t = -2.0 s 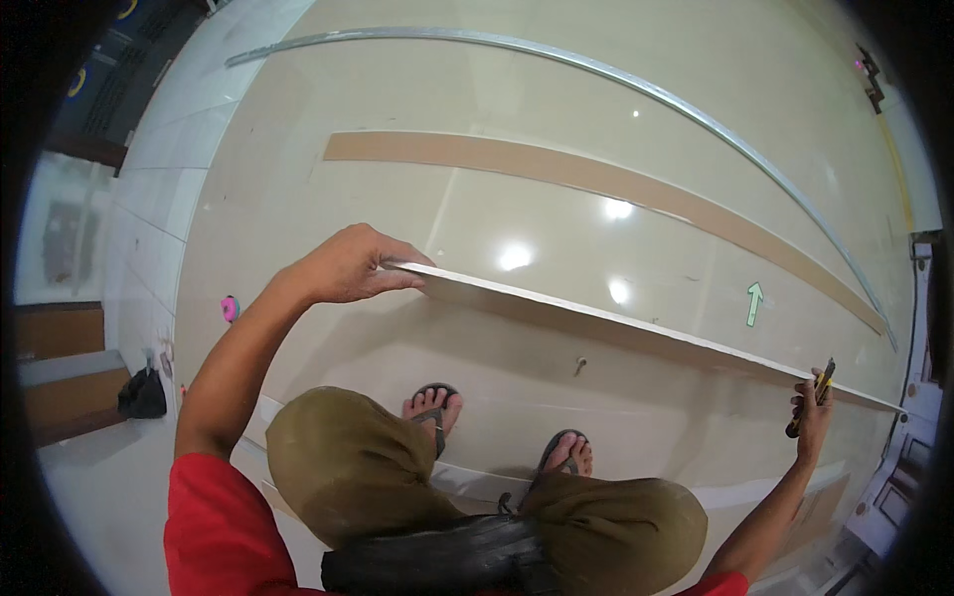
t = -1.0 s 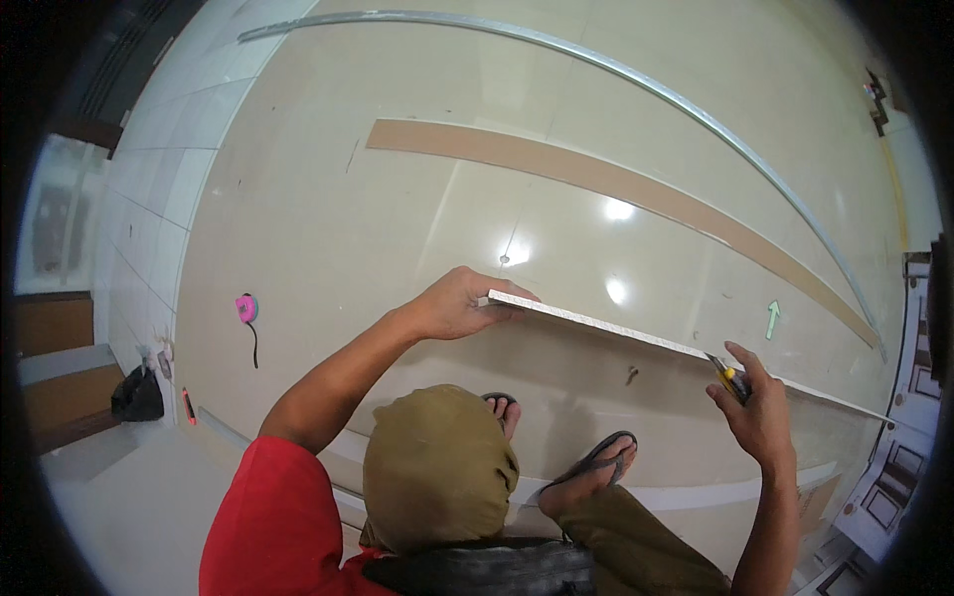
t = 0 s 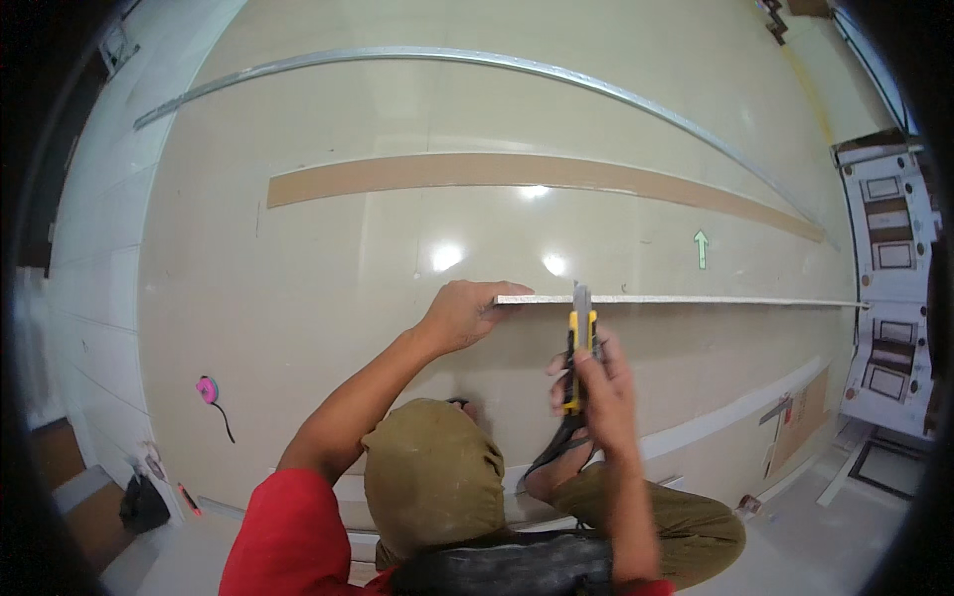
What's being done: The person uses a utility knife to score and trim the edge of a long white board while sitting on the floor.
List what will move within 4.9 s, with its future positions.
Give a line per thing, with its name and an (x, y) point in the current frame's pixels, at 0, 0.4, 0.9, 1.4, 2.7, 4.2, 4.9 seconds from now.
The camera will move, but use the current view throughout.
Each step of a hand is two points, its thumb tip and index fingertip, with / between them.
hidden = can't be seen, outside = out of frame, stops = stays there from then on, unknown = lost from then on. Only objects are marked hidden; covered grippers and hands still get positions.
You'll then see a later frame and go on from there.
yellow and black utility knife: (578, 350) (555, 355) (552, 344) (553, 349) (562, 343) (529, 342) (549, 335)
right hand: (570, 352)/(565, 333) (556, 357)/(584, 323) (548, 351)/(570, 315) (556, 375)/(571, 314) (563, 382)/(569, 325) (536, 360)/(556, 320) (550, 360)/(569, 326)

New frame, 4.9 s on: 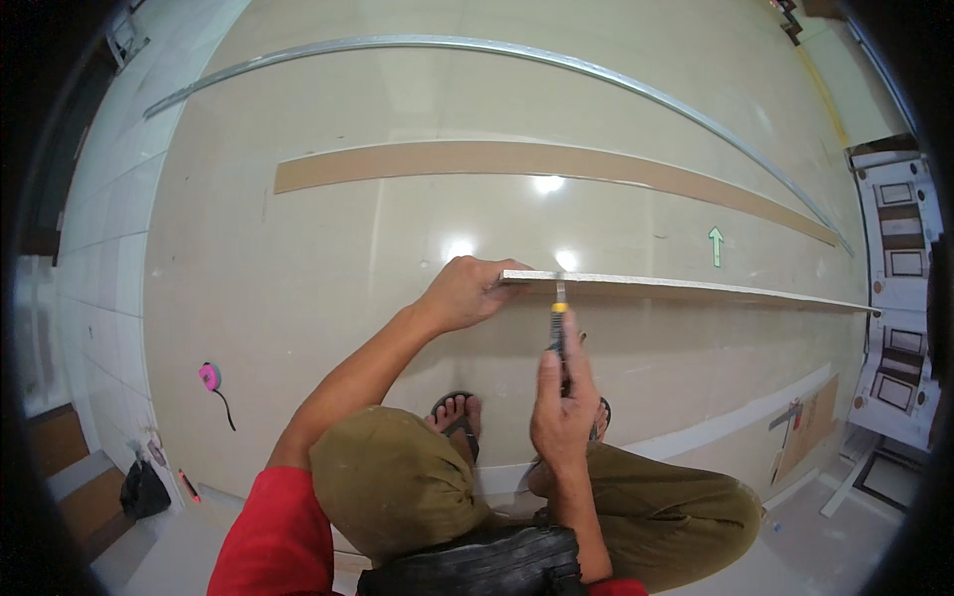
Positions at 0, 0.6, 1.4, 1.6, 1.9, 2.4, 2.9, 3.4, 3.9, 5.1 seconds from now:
yellow and black utility knife: (559, 328) (541, 325) (505, 334) (492, 339) (623, 324) (568, 328) (614, 322) (564, 328) (571, 325) (657, 261)
right hand: (559, 354)/(580, 319) (531, 353)/(552, 310) (500, 365)/(509, 320) (506, 361)/(513, 317) (608, 345)/(625, 314) (569, 354)/(581, 319) (603, 347)/(617, 317) (552, 356)/(562, 318) (565, 354)/(578, 324) (673, 271)/(668, 232)

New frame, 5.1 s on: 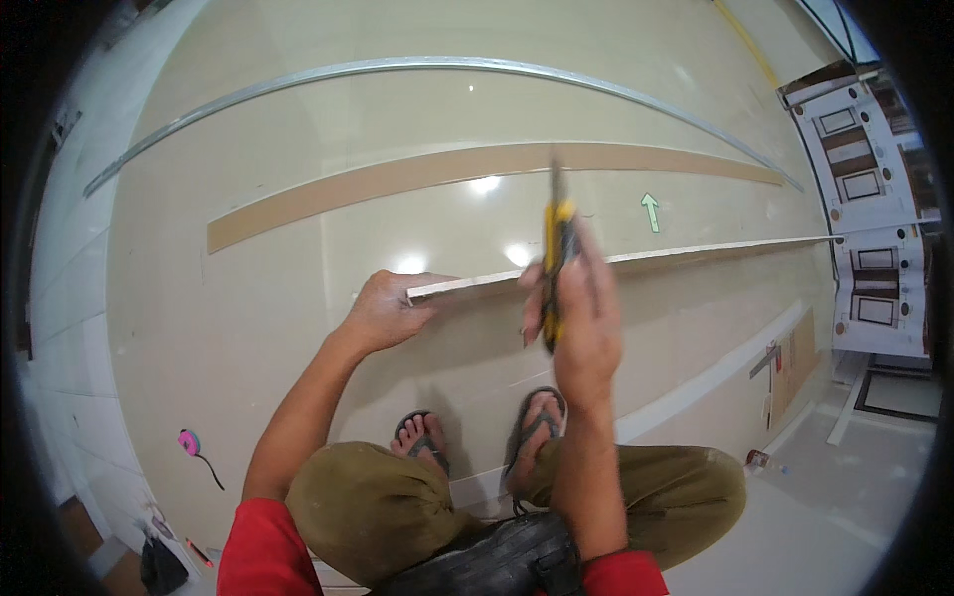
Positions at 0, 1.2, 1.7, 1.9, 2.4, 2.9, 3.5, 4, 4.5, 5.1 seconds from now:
long white board: (626, 262) (678, 261) (648, 263) (642, 267) (644, 265) (638, 265) stops
yellow and black utility knife: (556, 250) (645, 300) (654, 288) (602, 301) (631, 301) (575, 314) (594, 310) (544, 324) (516, 337) (583, 314)
left hand: (439, 302)/(454, 280) (423, 312)/(459, 288) stops
right hand: (571, 258)/(567, 217) (655, 317)/(644, 291) (649, 307)/(653, 282) (616, 321)/(623, 293) (611, 332)/(616, 306) (574, 340)/(583, 309) (572, 338)/(580, 306) (538, 351)/(552, 316) (522, 364)/(522, 324) (579, 338)/(592, 314)

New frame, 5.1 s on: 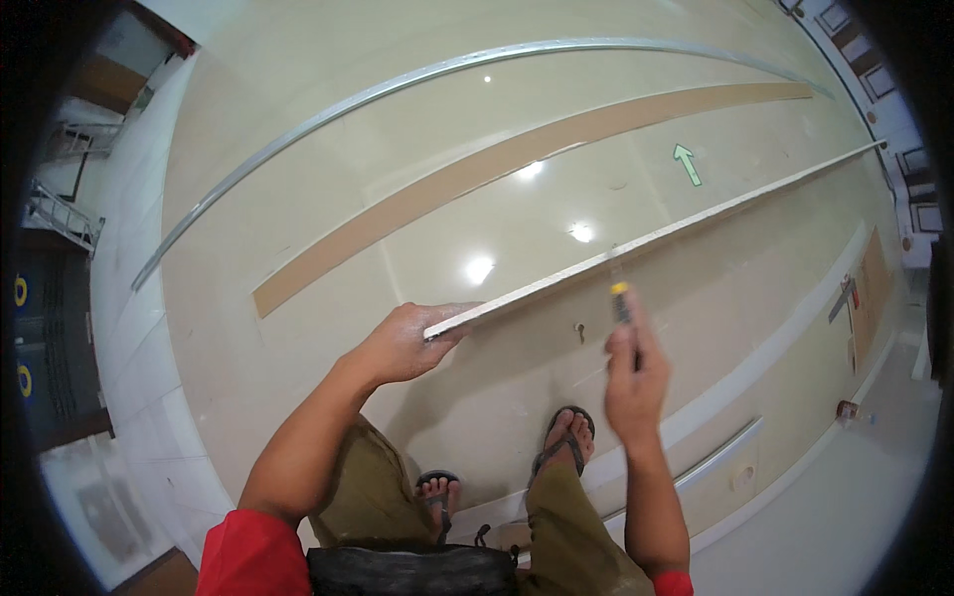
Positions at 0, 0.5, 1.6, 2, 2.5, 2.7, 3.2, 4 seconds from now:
long white board: (668, 234) (668, 235) (670, 235) (704, 219) (708, 223) stops
yellow and black utility knife: (622, 302) (517, 352) (509, 358) (746, 237) (763, 237) (730, 254) (752, 240) (710, 259)
left hand: (459, 334)/(480, 305) (466, 333)/(478, 315) (457, 334)/(470, 316) (487, 324)/(480, 299) stops
right hand: (621, 331)/(633, 299) (527, 388)/(529, 337) (543, 381)/(545, 339) (752, 251)/(748, 229) (763, 246)/(758, 233) (738, 266)/(730, 249) (756, 251)/(751, 235) (718, 274)/(719, 253)

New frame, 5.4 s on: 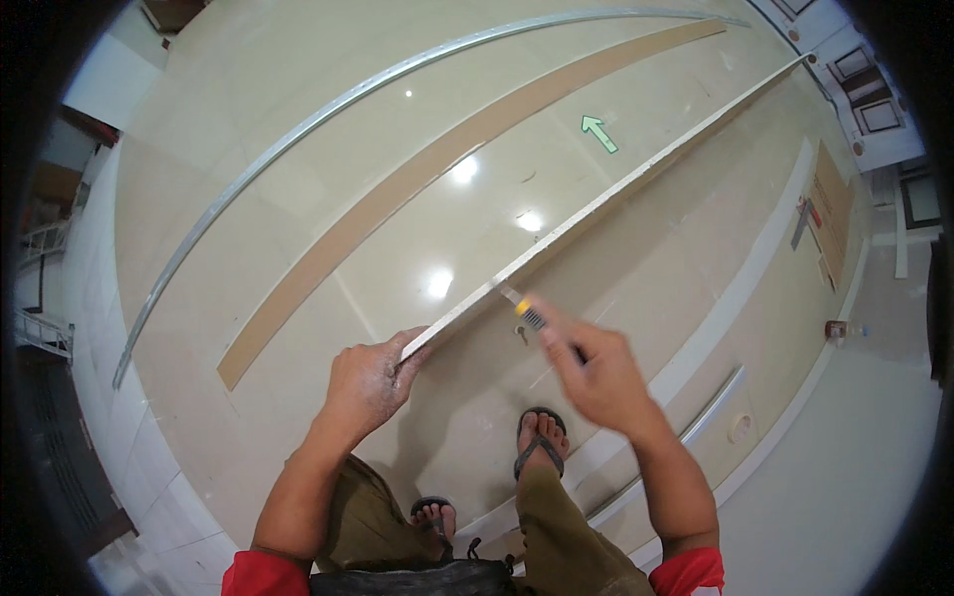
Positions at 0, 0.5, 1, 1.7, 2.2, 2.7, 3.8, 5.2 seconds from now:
long white board: (614, 195) (615, 194) (619, 194) (621, 188) (630, 189) (627, 186) (622, 183) (634, 179)
yellow and black utility knife: (534, 317) (601, 256) (539, 297) (618, 216) (651, 203) (646, 201) (537, 291) (650, 336)
left hand: (418, 355)/(418, 334) (421, 356)/(421, 332) (419, 355)/(423, 330) (416, 352)/(415, 333) (422, 351)/(418, 331) (412, 352)/(409, 332) (411, 352)/(409, 334) (418, 326)/(413, 311)
right hand: (559, 326)/(551, 292) (594, 289)/(591, 265) (566, 313)/(565, 282) (626, 243)/(622, 224) (648, 227)/(643, 210) (658, 218)/(653, 197) (550, 321)/(546, 281) (640, 346)/(634, 330)

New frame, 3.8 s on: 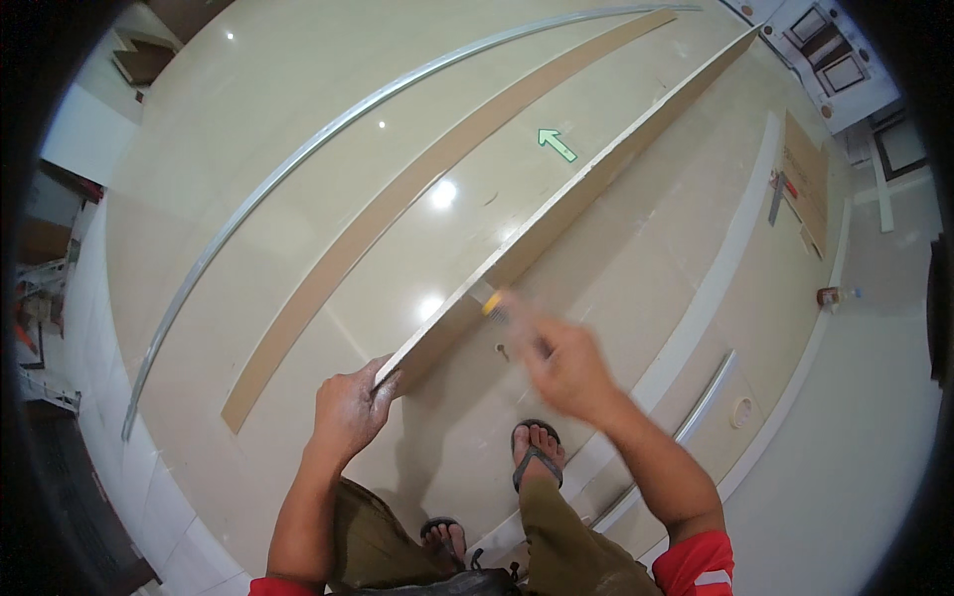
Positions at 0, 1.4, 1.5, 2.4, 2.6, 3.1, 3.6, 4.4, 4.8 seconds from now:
long white board: (575, 192) (586, 186) (570, 202) (470, 273) (464, 276) (451, 287) (437, 296) (424, 307) (423, 306)
yellow and black utility knife: (499, 310) (622, 337) (594, 334) (470, 323) (508, 291) (494, 300) (401, 391) (374, 407) (353, 420)
left hand: (394, 380)/(391, 363) (397, 356)/(391, 342) (358, 398)/(358, 379) (321, 414)/(315, 407) stops
right hand: (514, 336)/(508, 299) (612, 348)/(606, 334) (592, 347)/(588, 326) (478, 342)/(476, 302) (500, 324)/(500, 289) (493, 330)/(491, 293) (423, 397)/(412, 359) (400, 413)/(380, 371) (379, 428)/(351, 385)

